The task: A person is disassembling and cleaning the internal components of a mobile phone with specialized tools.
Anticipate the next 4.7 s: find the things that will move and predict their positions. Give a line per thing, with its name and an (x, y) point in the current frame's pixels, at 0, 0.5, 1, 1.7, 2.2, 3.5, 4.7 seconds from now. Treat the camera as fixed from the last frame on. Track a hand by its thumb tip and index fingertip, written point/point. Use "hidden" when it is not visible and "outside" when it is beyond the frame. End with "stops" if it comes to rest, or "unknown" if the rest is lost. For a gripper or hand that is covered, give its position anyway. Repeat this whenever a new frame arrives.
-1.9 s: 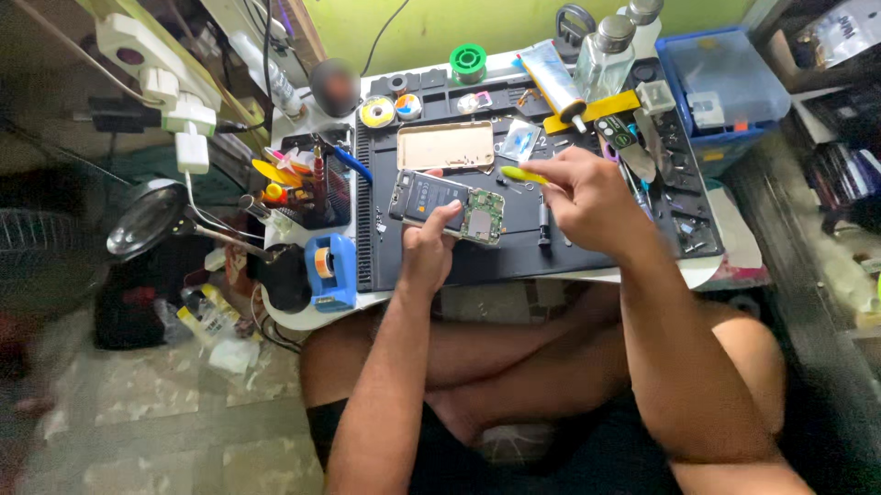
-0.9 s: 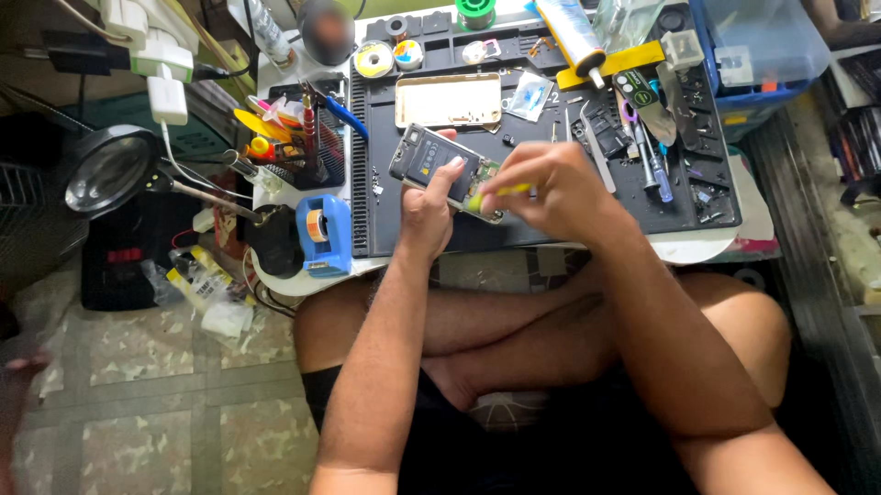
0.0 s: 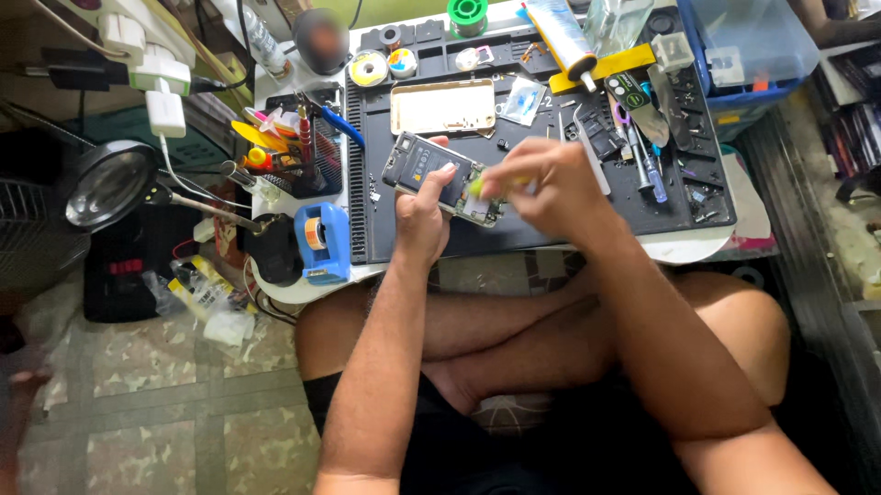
yellow-green cleaning brush: (512, 183) (515, 186) (511, 201) (516, 186) (517, 177) (511, 186) (512, 189)
right hand: (486, 191)/(482, 188) (482, 201)/(483, 192) (477, 220)/(472, 211) (488, 197)/(483, 186) (491, 184)/(487, 175) (483, 195)/(485, 190) (487, 203)/(487, 198)

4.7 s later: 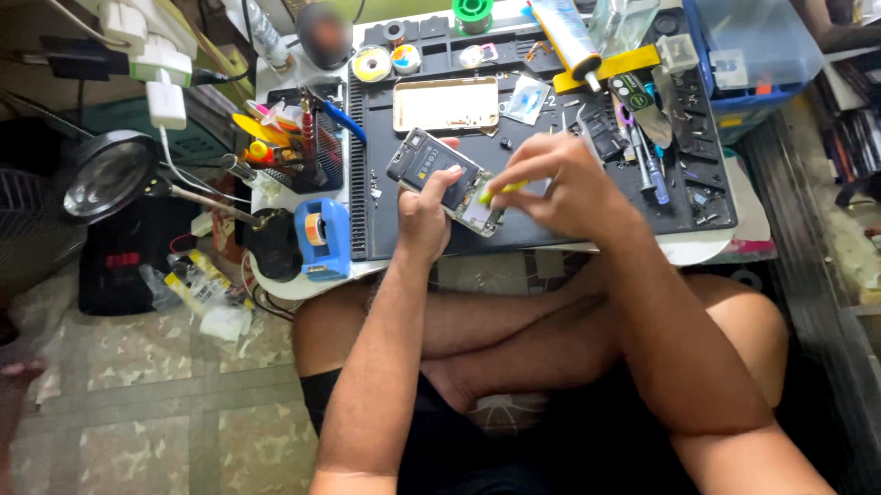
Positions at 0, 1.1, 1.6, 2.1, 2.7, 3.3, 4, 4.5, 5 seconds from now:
opened mobile phone: (446, 182) (441, 177) (441, 171) (462, 152) (482, 184) (480, 202) stops
yellow-green cleaning brush: (515, 187) (519, 187) (551, 133) (561, 134) (574, 107) (531, 148) (519, 148) (500, 165) (525, 145)
left hand: (458, 168)/(450, 141) (447, 158)/(430, 142) (434, 159)/(425, 141) (479, 205)/(436, 123) (493, 177)/(506, 142) (478, 208)/(477, 125) (479, 207)/(482, 127) (472, 208)/(481, 136) (479, 216)/(499, 145)
right hand: (489, 201)/(489, 196) (491, 196)/(492, 190) (530, 133)/(527, 122) (522, 132)/(519, 130) (555, 104)/(556, 83) (512, 149)/(507, 139) (504, 148)/(491, 142) (476, 168)/(473, 157) (509, 144)/(502, 137)

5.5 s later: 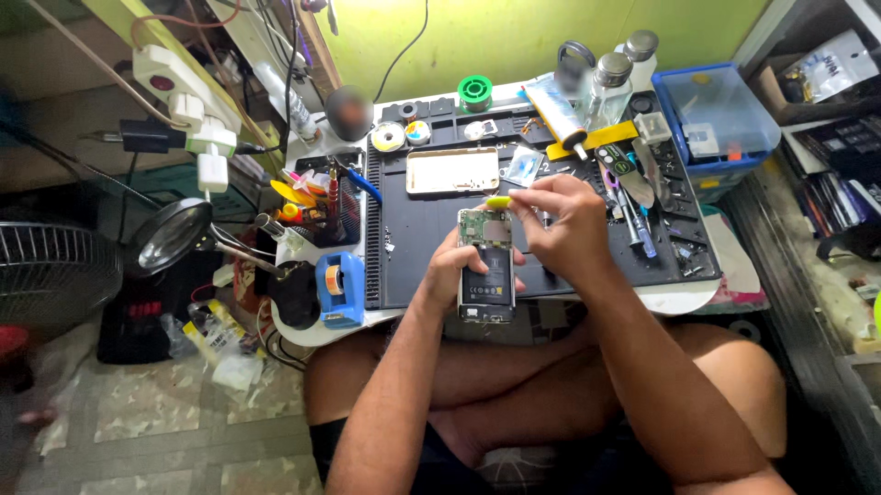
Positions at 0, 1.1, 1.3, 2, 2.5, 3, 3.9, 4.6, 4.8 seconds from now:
yellow-green cleaning brush: (527, 205) (507, 220) (503, 229) (513, 210) (497, 241) (506, 226) (500, 240) (509, 225) (502, 237)
left hand: (484, 273)/(501, 205) (485, 282)/(508, 221) (485, 279)/(505, 216) (489, 283)/(508, 228) (437, 227)/(502, 214) (442, 219)/(511, 212) (452, 227)/(514, 216) stops
right hand: (513, 204)/(510, 199) (498, 226)/(486, 217) (481, 235)/(477, 225) (506, 217)/(499, 209) (475, 244)/(476, 241) (486, 232)/(483, 226) (483, 240)/(479, 240) (492, 225)/(491, 228) (482, 238)/(480, 238)

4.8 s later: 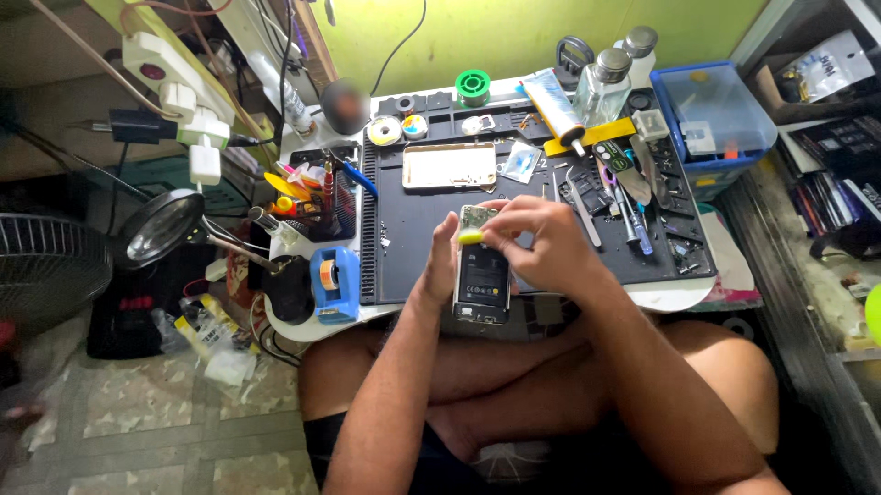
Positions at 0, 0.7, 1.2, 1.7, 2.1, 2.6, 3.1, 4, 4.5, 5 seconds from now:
yellow-green cleaning brush: (501, 234) (507, 223) (499, 235) (508, 216) (510, 216) (515, 215) (516, 214) (515, 217) (513, 227) (517, 224)
left hand: (449, 225)/(506, 212) (454, 223)/(505, 210) (449, 226)/(505, 211) (457, 225)/(498, 193) (454, 222)/(497, 192) (460, 226)/(492, 198) stops
right hand: (481, 234)/(479, 234) (491, 223)/(487, 224) (479, 235)/(477, 236) (497, 211)/(488, 214) (497, 213)/(487, 217) (504, 209)/(497, 214) (504, 210)/(504, 212) (492, 214)/(490, 215) (494, 223)/(489, 224) (506, 220)/(500, 223)

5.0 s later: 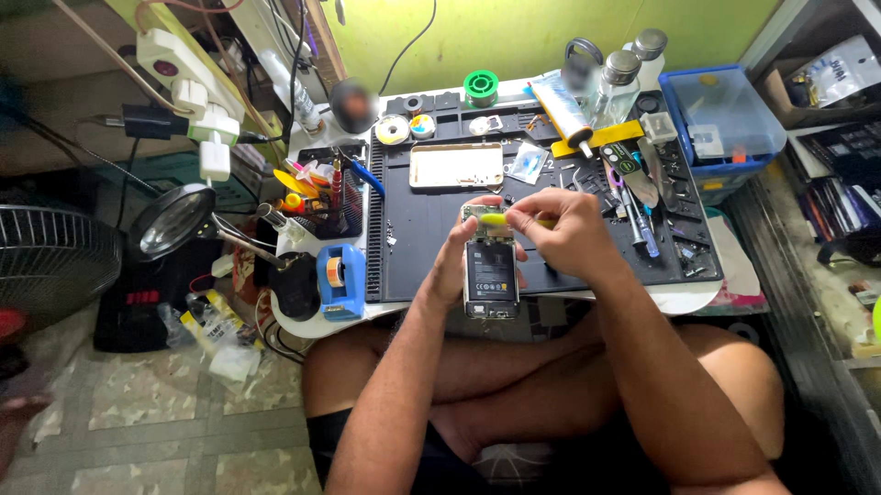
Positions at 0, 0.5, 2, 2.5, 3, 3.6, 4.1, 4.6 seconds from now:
left hand: (470, 221)/(497, 201) (472, 218)/(495, 200) (476, 222)/(500, 201) (476, 221)/(498, 197) (482, 226)/(498, 200) (487, 228)/(497, 198) stops

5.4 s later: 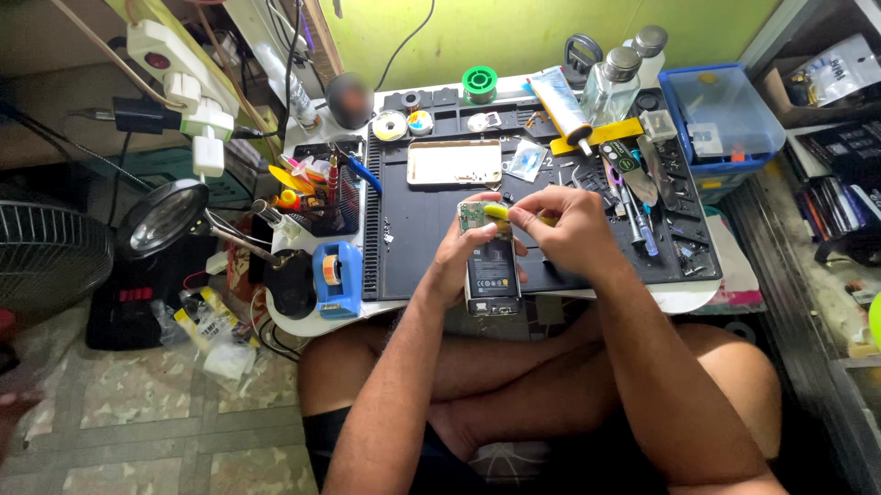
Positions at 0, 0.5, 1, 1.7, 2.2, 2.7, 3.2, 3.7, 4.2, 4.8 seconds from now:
left hand: (492, 236)/(497, 200) (492, 231)/(498, 195) (494, 238)/(499, 199) (494, 229)/(497, 195) (492, 234)/(497, 197) (493, 229)/(491, 192) (495, 228)/(490, 194) (502, 244)/(502, 204) (511, 249)/(510, 203) (513, 246)/(512, 204)
right hand: (517, 212)/(511, 216) (513, 216)/(510, 219) (503, 225)/(501, 226) (509, 221)/(505, 224) (504, 226)/(499, 222) (514, 216)/(506, 207) (508, 224)/(491, 215) (503, 229)/(499, 223) (516, 214)/(515, 206) (509, 218)/(507, 210)

